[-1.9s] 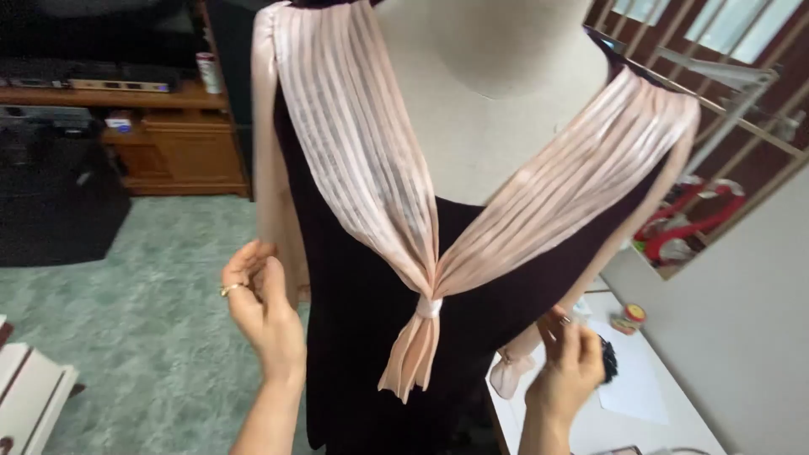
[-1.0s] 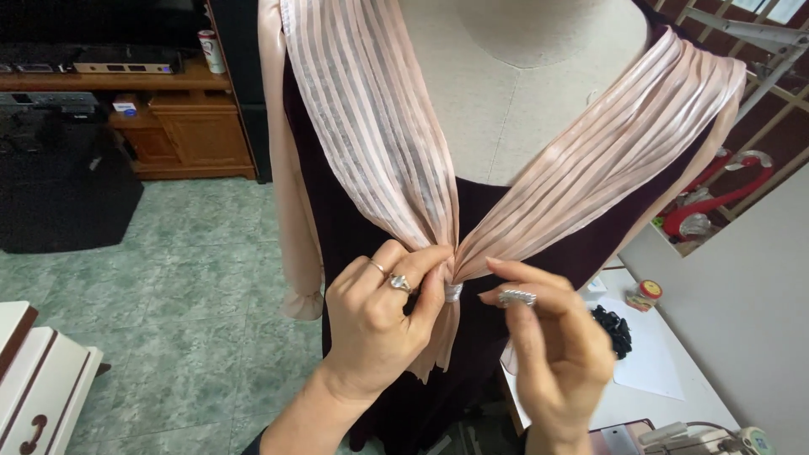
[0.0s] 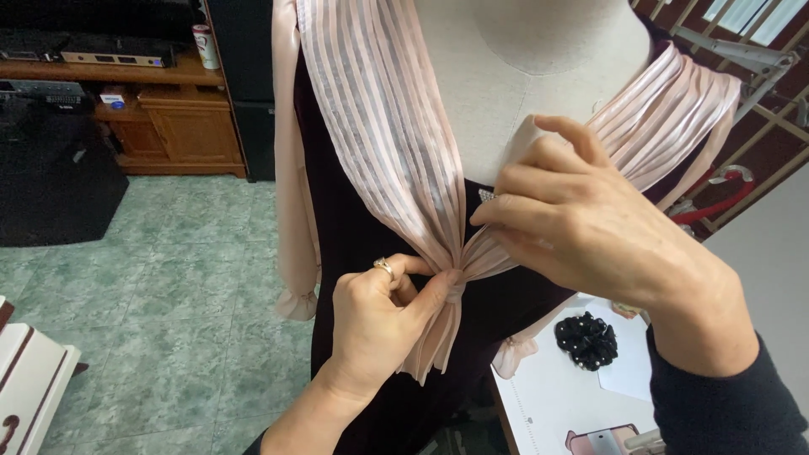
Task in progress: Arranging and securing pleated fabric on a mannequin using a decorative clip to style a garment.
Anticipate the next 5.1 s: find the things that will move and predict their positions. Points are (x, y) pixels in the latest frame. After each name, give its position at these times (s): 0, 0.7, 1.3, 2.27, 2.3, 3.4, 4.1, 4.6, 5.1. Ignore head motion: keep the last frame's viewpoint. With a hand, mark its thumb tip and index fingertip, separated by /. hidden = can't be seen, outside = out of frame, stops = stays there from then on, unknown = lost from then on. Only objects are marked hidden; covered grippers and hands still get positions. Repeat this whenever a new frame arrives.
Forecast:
left hand: (453, 276)/(432, 282) (466, 280)/(447, 282) (456, 271)/(446, 285) (453, 291)/(442, 287) (453, 295)/(441, 289) (456, 312)/(452, 311) (458, 309)/(455, 309) stops
right hand: (485, 229)/(475, 219) (499, 222)/(496, 226) (491, 226)/(493, 226) (531, 222)/(534, 213) (546, 219)/(551, 213) (449, 328)/(460, 309) (464, 321)/(460, 318) (465, 319)/(462, 316) (456, 327)/(460, 312)

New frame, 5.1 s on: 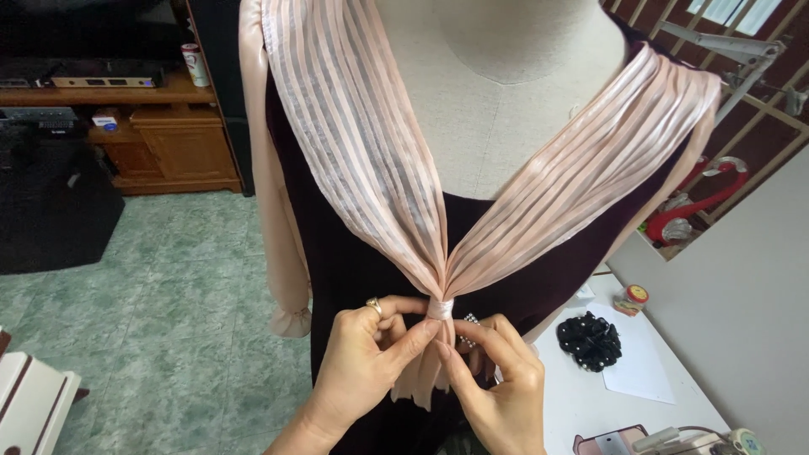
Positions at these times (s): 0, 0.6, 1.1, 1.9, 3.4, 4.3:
left hand: (438, 325)/(436, 318) (420, 319)/(414, 301) (426, 317)/(423, 304) (457, 316)/(459, 316) (458, 310)/(467, 312) (460, 308)/(467, 310)
right hand: (438, 344)/(441, 327) (584, 295)/(573, 290) (722, 207)/(683, 200) (518, 329)/(491, 303) (479, 298)/(481, 308) (486, 301)/(479, 309)

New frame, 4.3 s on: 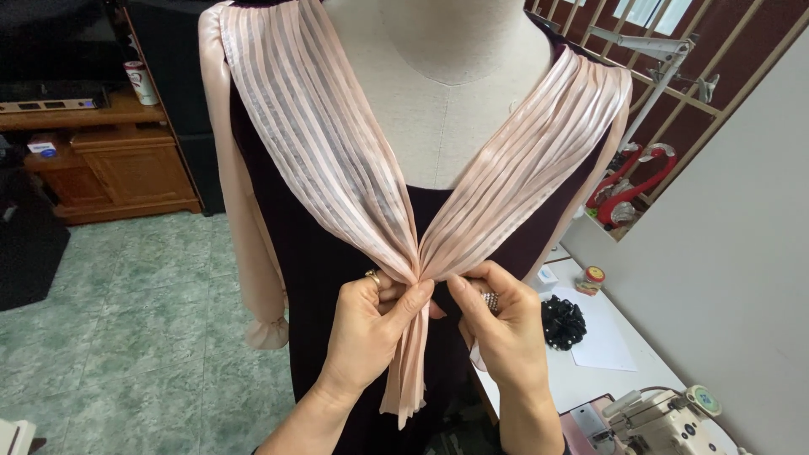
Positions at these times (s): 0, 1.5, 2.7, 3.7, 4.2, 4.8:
left hand: (431, 287)/(438, 289) (378, 296)/(385, 297) (423, 289)/(441, 305) (425, 292)/(425, 316) (435, 292)/(433, 283) (432, 283)/(434, 282)
right hand: (453, 278)/(448, 287) (498, 278)/(487, 274) (454, 285)/(448, 263) (437, 291)/(441, 281) (443, 284)/(449, 293) (445, 282)/(445, 283)

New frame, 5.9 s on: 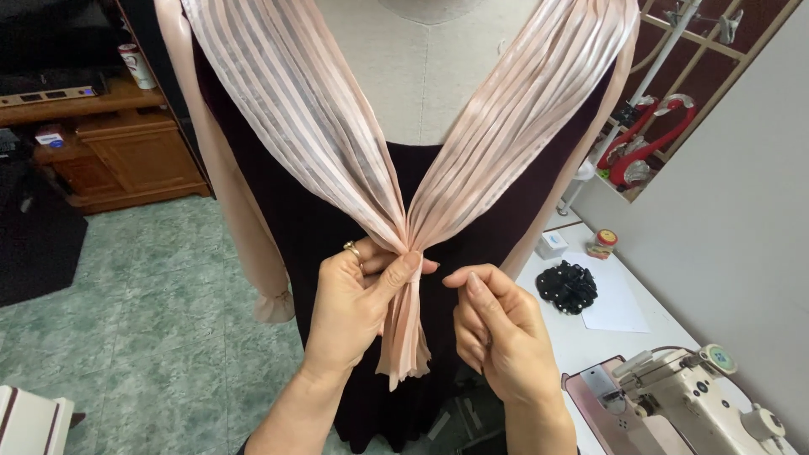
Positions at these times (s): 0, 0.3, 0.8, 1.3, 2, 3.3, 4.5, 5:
left hand: (418, 257)/(420, 257) (406, 248)/(420, 258) (403, 240)/(417, 266) (406, 245)/(416, 263) (383, 307)/(376, 302) (356, 309)/(366, 290) (375, 291)/(384, 289) (376, 280)/(378, 267)
right hand: (473, 280)/(448, 286) (455, 288)/(439, 302) (440, 252)/(442, 235) (418, 257)/(424, 251) (413, 245)/(426, 263) (415, 240)/(438, 271) (415, 244)/(442, 272) (455, 261)/(470, 267)

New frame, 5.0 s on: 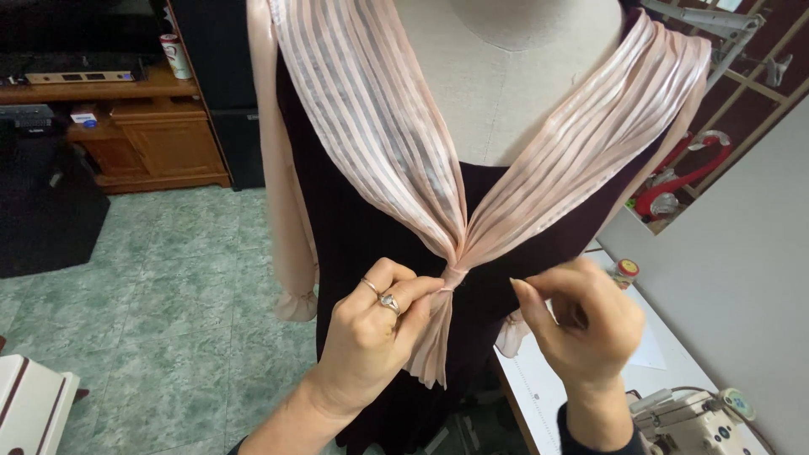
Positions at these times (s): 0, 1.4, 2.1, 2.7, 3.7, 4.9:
right hand: (516, 281)/(531, 289) (489, 264)/(472, 259) (477, 252)/(473, 254) (476, 260)/(471, 250) (536, 228)/(536, 235) (531, 233)/(508, 239)

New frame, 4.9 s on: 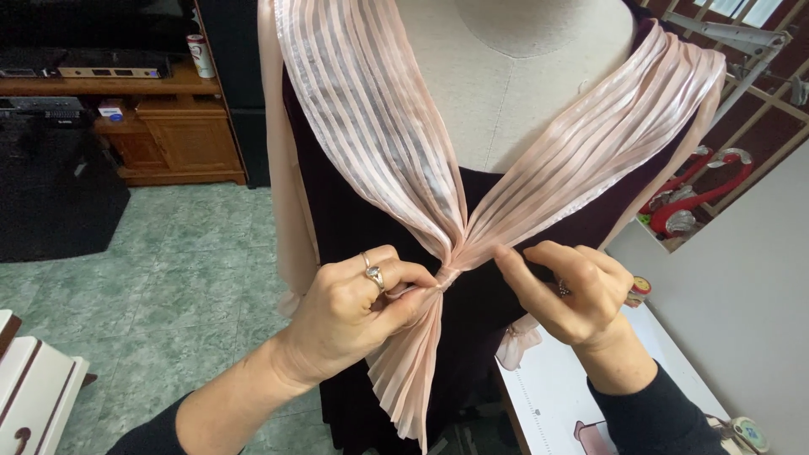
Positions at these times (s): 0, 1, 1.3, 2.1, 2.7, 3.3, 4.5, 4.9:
left hand: (428, 289)/(433, 285) (438, 286)/(435, 282) (431, 284)/(436, 283) (448, 290)/(441, 298) (461, 300)/(464, 297) (422, 293)/(427, 281) (443, 298)/(452, 286) (444, 297)/(454, 285)
right hand: (527, 244)/(502, 249) (478, 267)/(471, 255) (475, 260)/(469, 257) (476, 254)/(482, 261) (490, 261)/(493, 252) (488, 308)/(481, 312) (456, 302)/(462, 314) (458, 299)/(462, 304)

